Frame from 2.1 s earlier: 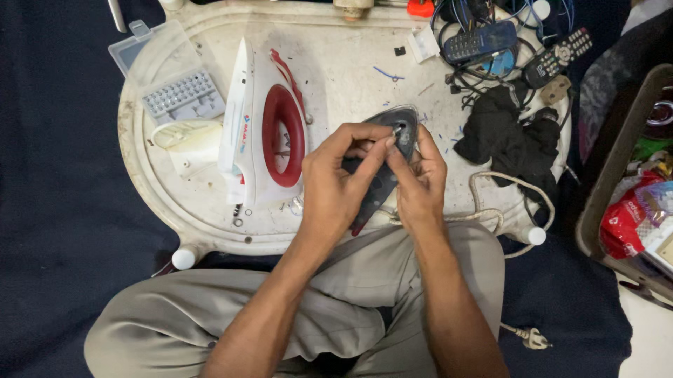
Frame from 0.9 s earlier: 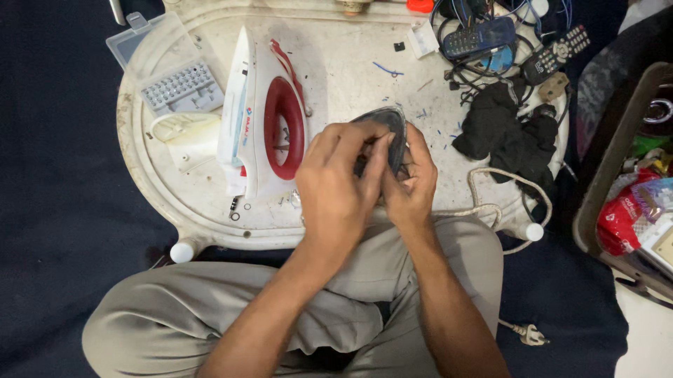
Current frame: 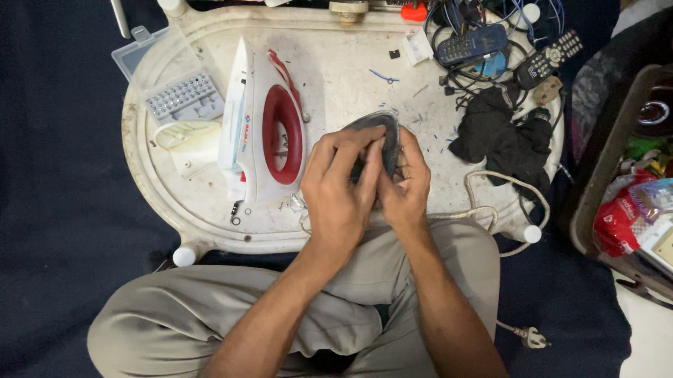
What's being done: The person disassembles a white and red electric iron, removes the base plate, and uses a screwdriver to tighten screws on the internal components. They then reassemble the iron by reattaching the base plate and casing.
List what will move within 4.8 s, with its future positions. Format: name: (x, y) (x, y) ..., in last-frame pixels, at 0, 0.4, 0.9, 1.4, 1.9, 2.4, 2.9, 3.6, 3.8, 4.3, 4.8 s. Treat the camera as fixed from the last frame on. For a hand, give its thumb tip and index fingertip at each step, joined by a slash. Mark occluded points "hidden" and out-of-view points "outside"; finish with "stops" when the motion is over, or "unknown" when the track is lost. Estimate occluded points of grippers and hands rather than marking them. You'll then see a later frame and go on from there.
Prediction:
grey iron base plate: (363, 168) (362, 167) (358, 165) (352, 164) (350, 165) (350, 155) (350, 150) (345, 156) stops
small metal screw: hidden hidden hidden hidden hidden hidden hidden (370, 114) (368, 115) (376, 108) (382, 102)
left hand: (378, 148)/(375, 132) (382, 147)/(375, 134) (375, 148)/(376, 124) (369, 140)/(358, 120) (370, 140)/(340, 113) (370, 130)/(345, 110) (372, 124)/(340, 107) (370, 128)/(356, 119) (372, 126)/(360, 115) (371, 124)/(362, 113) (253, 191)/(227, 173)
right hand: (373, 158)/(387, 125) (372, 161)/(394, 122) (369, 157)/(382, 119) (366, 157)/(381, 119) (364, 153)/(379, 119) (366, 151)/(377, 112) (364, 148)/(377, 112) (363, 142)/(371, 111) (361, 141)/(372, 111) (359, 140)/(371, 109) (370, 127)/(377, 106)

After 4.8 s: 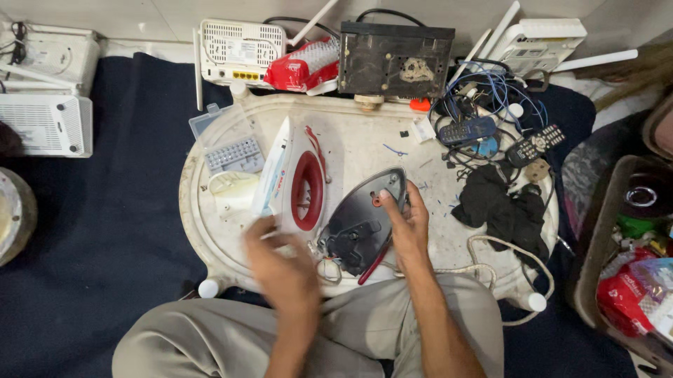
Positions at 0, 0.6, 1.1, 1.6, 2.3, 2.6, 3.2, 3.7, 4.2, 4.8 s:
green-handled screwdriver: hidden (267, 250) (261, 260) (313, 202) (337, 205) (343, 219) (349, 217) (351, 217) (352, 216) (350, 208)
small metal screw: (393, 178) (393, 179) (391, 180) (388, 183) (386, 182) (384, 182) (380, 186) (379, 187) (379, 187) (373, 189)
left hand: (289, 237)/(273, 221) (269, 257)/(244, 257) (262, 283)/(277, 275) (340, 216)/(344, 205) (351, 203)/(344, 194) (352, 218)/(345, 210) (353, 222)/(346, 207) (354, 223)/(348, 206) (354, 222)/(348, 205) (354, 228)/(359, 210)
right hand: (383, 196)/(389, 182) (383, 196)/(388, 182) (381, 197)/(387, 182) (377, 200)/(383, 186) (376, 199)/(383, 181) (374, 201)/(381, 185) (371, 203)/(380, 186) (370, 205)/(379, 187) (370, 205)/(380, 185) (368, 212)/(379, 185)

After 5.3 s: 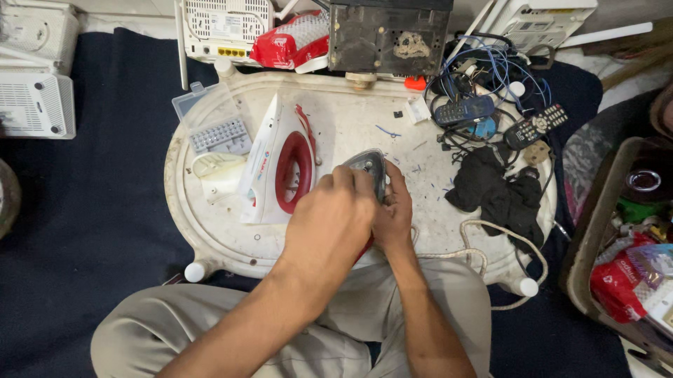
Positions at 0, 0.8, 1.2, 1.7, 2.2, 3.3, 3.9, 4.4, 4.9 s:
left hand: (350, 202)/(350, 189) (340, 198)/(339, 181) (362, 175)/(345, 173) (349, 191)/(343, 173) (334, 198)/(337, 190) (342, 198)/(343, 183) (359, 172)/(358, 185) (358, 179)/(352, 190) (358, 179)/(350, 171)

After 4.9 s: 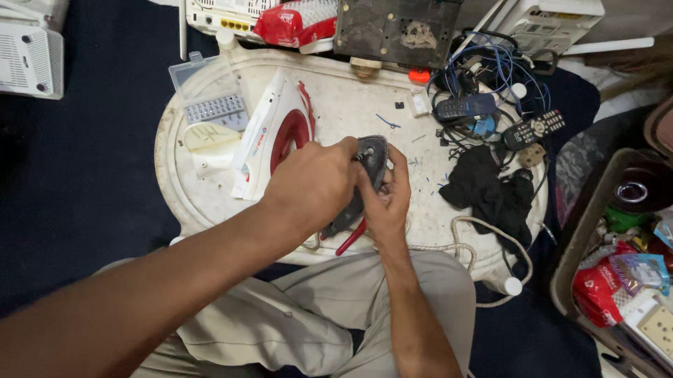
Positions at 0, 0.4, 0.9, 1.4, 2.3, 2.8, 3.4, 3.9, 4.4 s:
left hand: (355, 167)/(348, 158) (338, 173)/(335, 159) (342, 180)/(334, 164) (355, 165)/(336, 157) (333, 180)/(332, 154) (353, 175)/(350, 161) (355, 163)/(351, 150) (361, 171)/(355, 162) (356, 172)/(354, 158)

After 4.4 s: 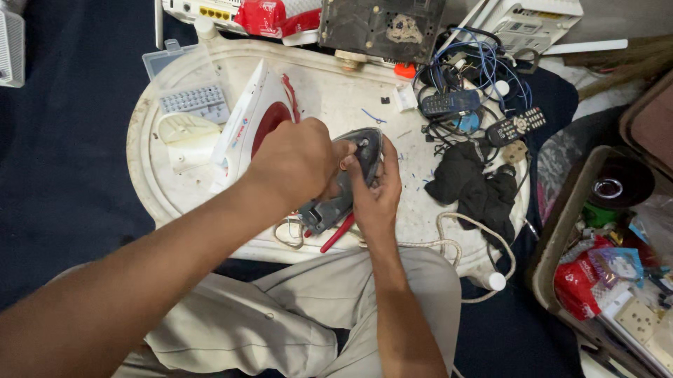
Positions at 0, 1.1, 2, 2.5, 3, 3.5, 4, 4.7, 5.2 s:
grey iron base plate: (340, 184) (349, 185) (343, 181) (354, 179) (357, 182) (353, 177) (365, 172) stops
white and red iron casing: (260, 127) (260, 127) (260, 127) (260, 127) (260, 127) (252, 113) (345, 109) (317, 107) (317, 107)
green-handled screwdriver: (345, 149) (344, 155) (232, 211) (252, 219) (217, 211) (238, 138) (284, 112) (248, 156) (220, 156)
small metal screw: hidden (369, 145) (386, 141) (408, 149) (404, 149) (407, 152) (415, 159) stops
left hand: (340, 170)/(338, 155) (363, 158)/(349, 145) (252, 211)/(244, 211) (246, 226)/(243, 215) (229, 202)/(229, 198) (252, 141)/(240, 130) (292, 119)/(293, 105) (257, 162)/(249, 158) (233, 155)/(235, 160)
right hand: (351, 161)/(373, 135) (355, 163)/(376, 136) (368, 156)/(390, 135) (387, 157)/(403, 143) (386, 157)/(401, 148) (391, 156)/(404, 149) (397, 161)/(416, 152) (393, 160)/(418, 152) (398, 161)/(422, 153)

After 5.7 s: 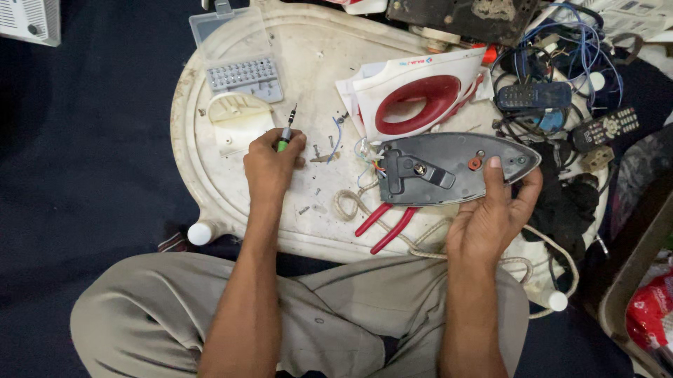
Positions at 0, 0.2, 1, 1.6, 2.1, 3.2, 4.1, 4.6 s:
grey iron base plate: (454, 168) (454, 168) (469, 163) (501, 156) (499, 149) (463, 156) (452, 151) (450, 148)
green-handled screwdriver: (286, 134) (298, 136) (327, 130) (324, 112) (304, 117) (303, 106) (320, 119) (309, 112)
small metal screw: (518, 161) (518, 161) (540, 164) (580, 172) (581, 166) (536, 165) (522, 149) (514, 145)
left hand: (302, 137)/(297, 137) (322, 146)/(305, 138) (334, 135)/(323, 126) (333, 116)/(325, 111) (316, 119)/(310, 110) (314, 108)/(306, 108) (319, 132)/(311, 125) (330, 123)/(330, 119)
right hand: (492, 162)/(524, 153) (491, 163)/(521, 155) (517, 163)/(552, 156) (556, 169)/(591, 165) (557, 163)/(586, 156) (516, 164)/(534, 157) (495, 155)/(528, 140) (486, 153)/(529, 137)

